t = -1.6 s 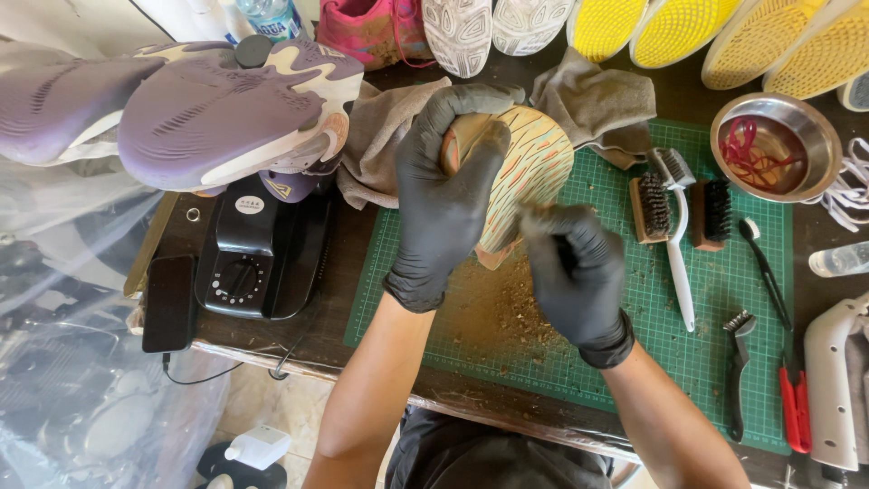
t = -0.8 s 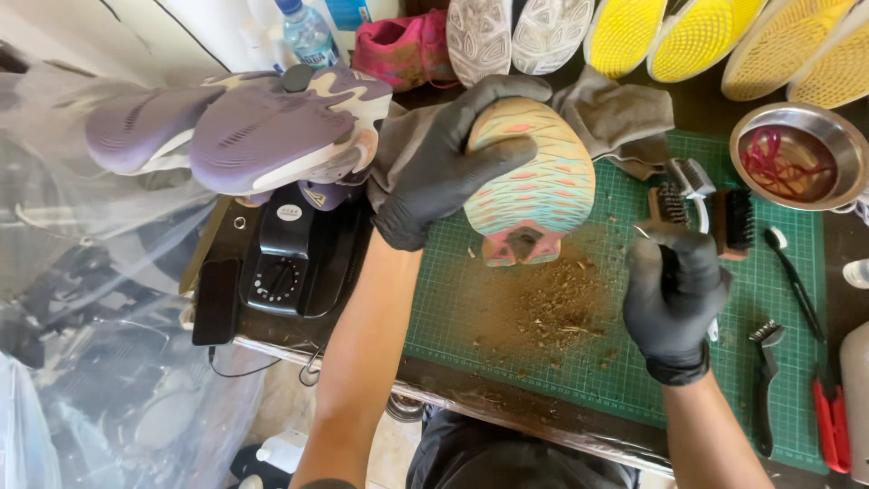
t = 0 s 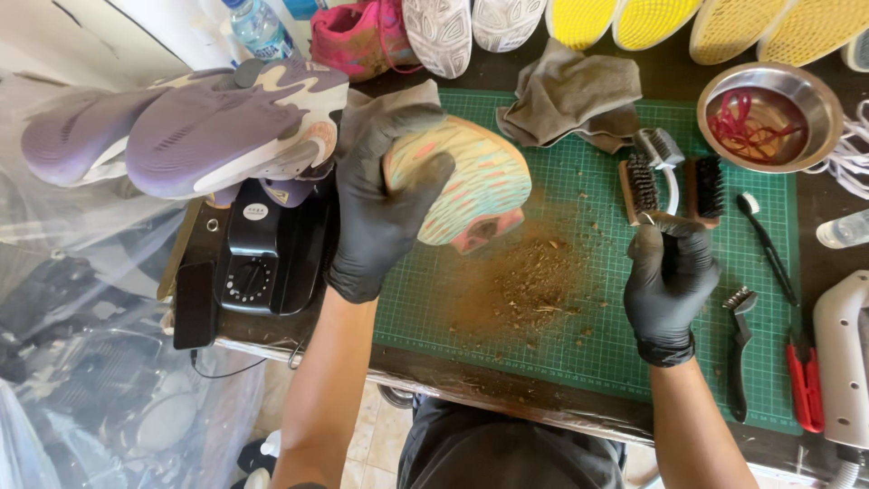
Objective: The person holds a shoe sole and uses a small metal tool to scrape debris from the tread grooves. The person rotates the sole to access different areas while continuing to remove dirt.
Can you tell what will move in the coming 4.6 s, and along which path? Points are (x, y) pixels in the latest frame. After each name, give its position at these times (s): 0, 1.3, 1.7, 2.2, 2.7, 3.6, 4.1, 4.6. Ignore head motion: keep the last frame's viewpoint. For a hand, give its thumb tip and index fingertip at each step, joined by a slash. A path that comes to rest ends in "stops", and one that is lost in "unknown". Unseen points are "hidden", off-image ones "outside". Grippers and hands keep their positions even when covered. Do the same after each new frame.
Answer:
pink sneaker with yellow-green patterned sole: (462, 183) (499, 162) (493, 156) (488, 157) (490, 157) (483, 162) (476, 167) (479, 171)
small thin metal pick: (649, 219) (531, 175) (524, 177) (513, 183) (511, 187) (509, 184) (531, 164) (527, 169)
left hand: (446, 155)/(434, 123) (495, 111)/(495, 89) (485, 109)/(482, 84) (472, 109)/(472, 89) (475, 110)/(474, 92) (463, 117)/(468, 108) (452, 122)/(456, 111) (461, 128)/(456, 109)
right hand: (652, 226)/(648, 228) (550, 185)/(538, 195) (543, 183)/(526, 188) (530, 192)/(517, 187) (533, 196)/(515, 194) (523, 188)/(506, 184) (545, 175)/(535, 169) (544, 179)/(533, 174)

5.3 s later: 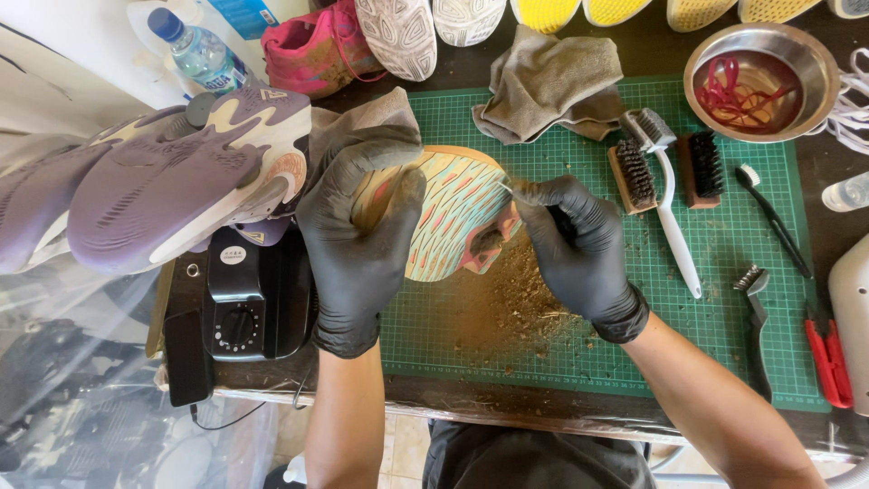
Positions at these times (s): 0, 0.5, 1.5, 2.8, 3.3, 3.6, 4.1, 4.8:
left hand: (416, 164)/(409, 138) (420, 171)/(408, 146) (416, 165)/(414, 153) (420, 168)/(414, 154) (416, 173)/(412, 160) (417, 175)/(411, 161) (412, 173)/(404, 162) (413, 174)/(412, 159)
right hand: (521, 194)/(512, 195) (525, 203)/(516, 202) (519, 205)/(512, 206) (523, 210)/(515, 213) (518, 207)/(510, 205) stops

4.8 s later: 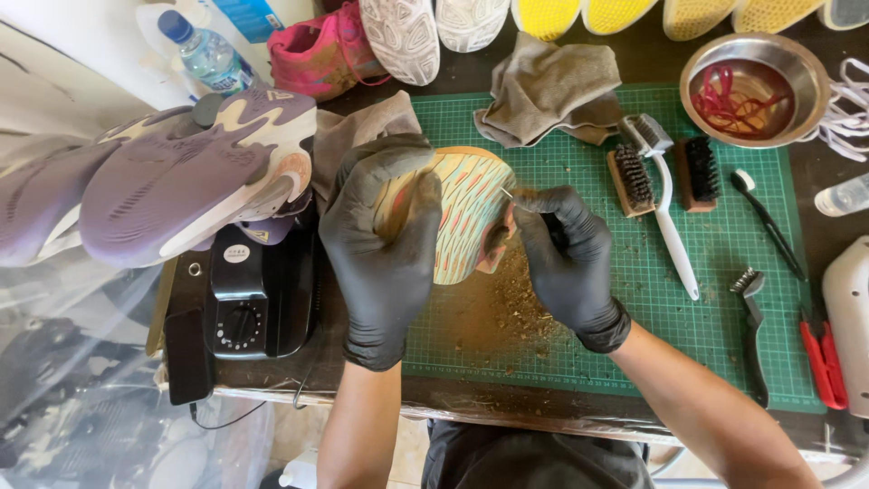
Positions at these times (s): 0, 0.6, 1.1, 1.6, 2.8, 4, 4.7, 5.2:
small thin metal pick: (508, 193) (508, 192) (499, 200) (499, 201) (485, 222) (501, 197) stops
right hand: (521, 209)/(514, 206) (522, 206)/(514, 202) (513, 217)/(506, 215) (515, 218)/(510, 213) (498, 230)/(488, 226) (516, 206)/(510, 203) stops

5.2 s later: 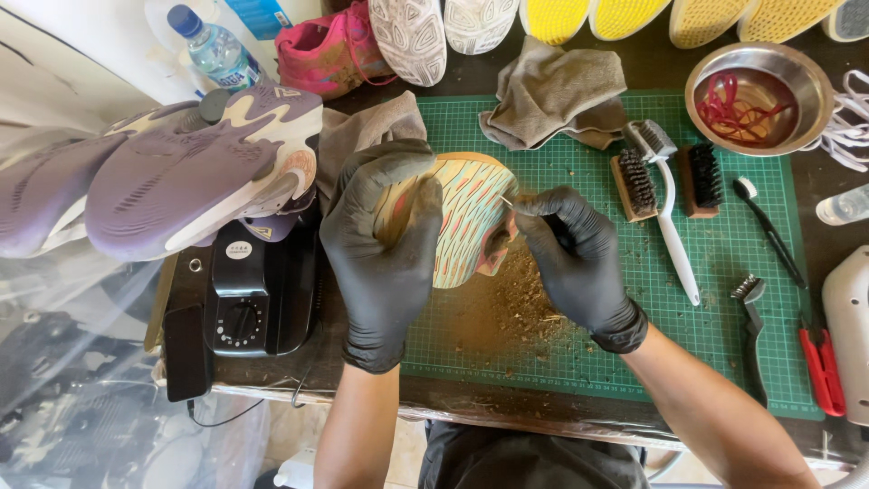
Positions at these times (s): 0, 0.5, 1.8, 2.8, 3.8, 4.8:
left hand: (433, 173)/(424, 157) (428, 174)/(423, 157) (433, 176)/(426, 164) (431, 176)/(427, 165) (430, 186)/(432, 174) (426, 191)/(427, 181)
right hand: (524, 208)/(517, 206) (521, 209)/(516, 205) (521, 214)/(512, 211) (521, 212)/(517, 204) (521, 222)/(518, 226) (519, 227)/(516, 227)

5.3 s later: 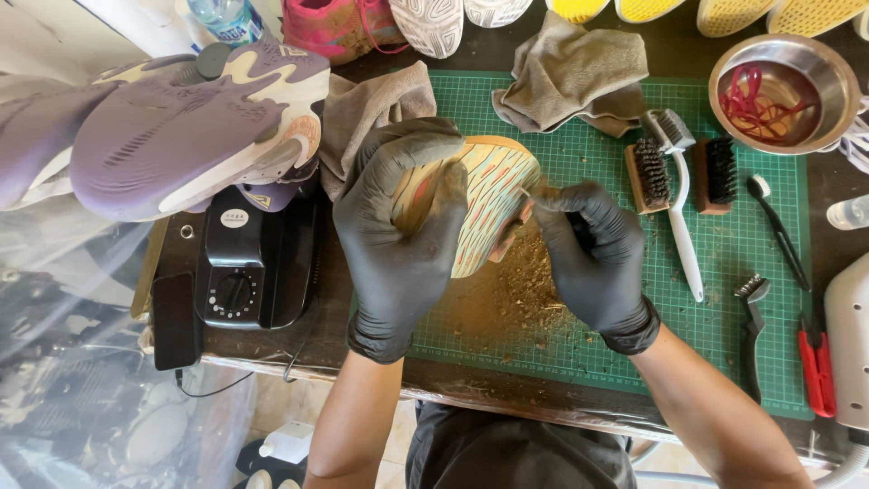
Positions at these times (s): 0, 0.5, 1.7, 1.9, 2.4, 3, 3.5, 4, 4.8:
small thin metal pick: (527, 194) (523, 195) (516, 202) (516, 201) (524, 194) (526, 191) (526, 195) (526, 197) (544, 168)
left hand: (468, 160)/(452, 138) (463, 153)/(447, 129) (454, 163)/(459, 146) (457, 163)/(459, 150) (459, 160)/(464, 144) (457, 164)/(459, 148) (458, 162)/(463, 152) (458, 162)/(463, 149) (442, 148)/(444, 132)
right hand: (541, 206)/(537, 208) (535, 203)/(527, 206) (531, 216)/(529, 211) (531, 216)/(530, 214) (538, 206)/(535, 202) (540, 207)/(537, 208) (533, 207)/(525, 209) (538, 210)/(533, 213) (555, 184)/(553, 178)

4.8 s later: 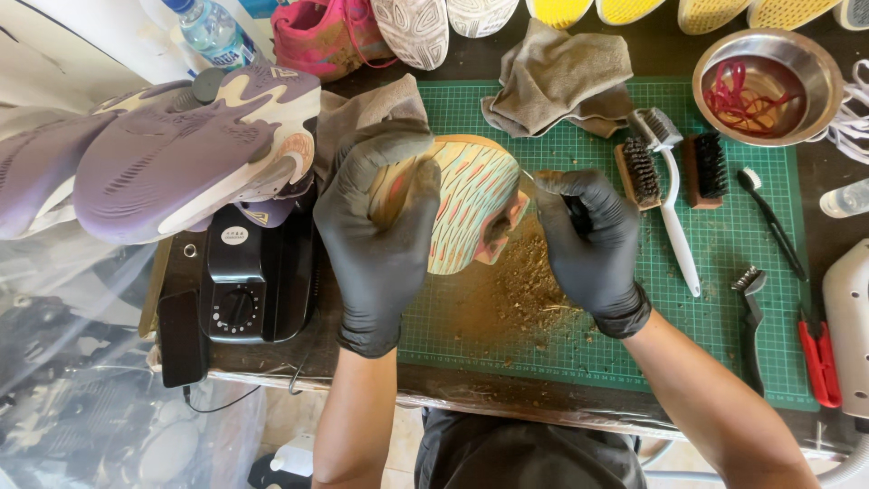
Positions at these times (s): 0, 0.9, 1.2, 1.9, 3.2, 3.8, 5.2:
pink sneaker with yellow-green patterned sole: (456, 201) (462, 196) (461, 196) (460, 197) (477, 206) (477, 206) (468, 192)
small thin metal pick: (528, 175) (522, 180) (516, 186) (520, 180) (531, 192) (531, 187) (506, 206)
left hand: (423, 162)/(425, 147) (435, 155)/(436, 143) (434, 158)/(437, 143) (433, 159)/(434, 146) (447, 175)/(450, 153) (445, 172)/(449, 155) (440, 146)/(448, 131)
right hand: (540, 190)/(537, 185) (530, 194)/(529, 200) (527, 202)/(528, 209) (530, 197)/(529, 198) (529, 195)/(532, 217) (540, 192)/(536, 206) (521, 214)/(515, 212)

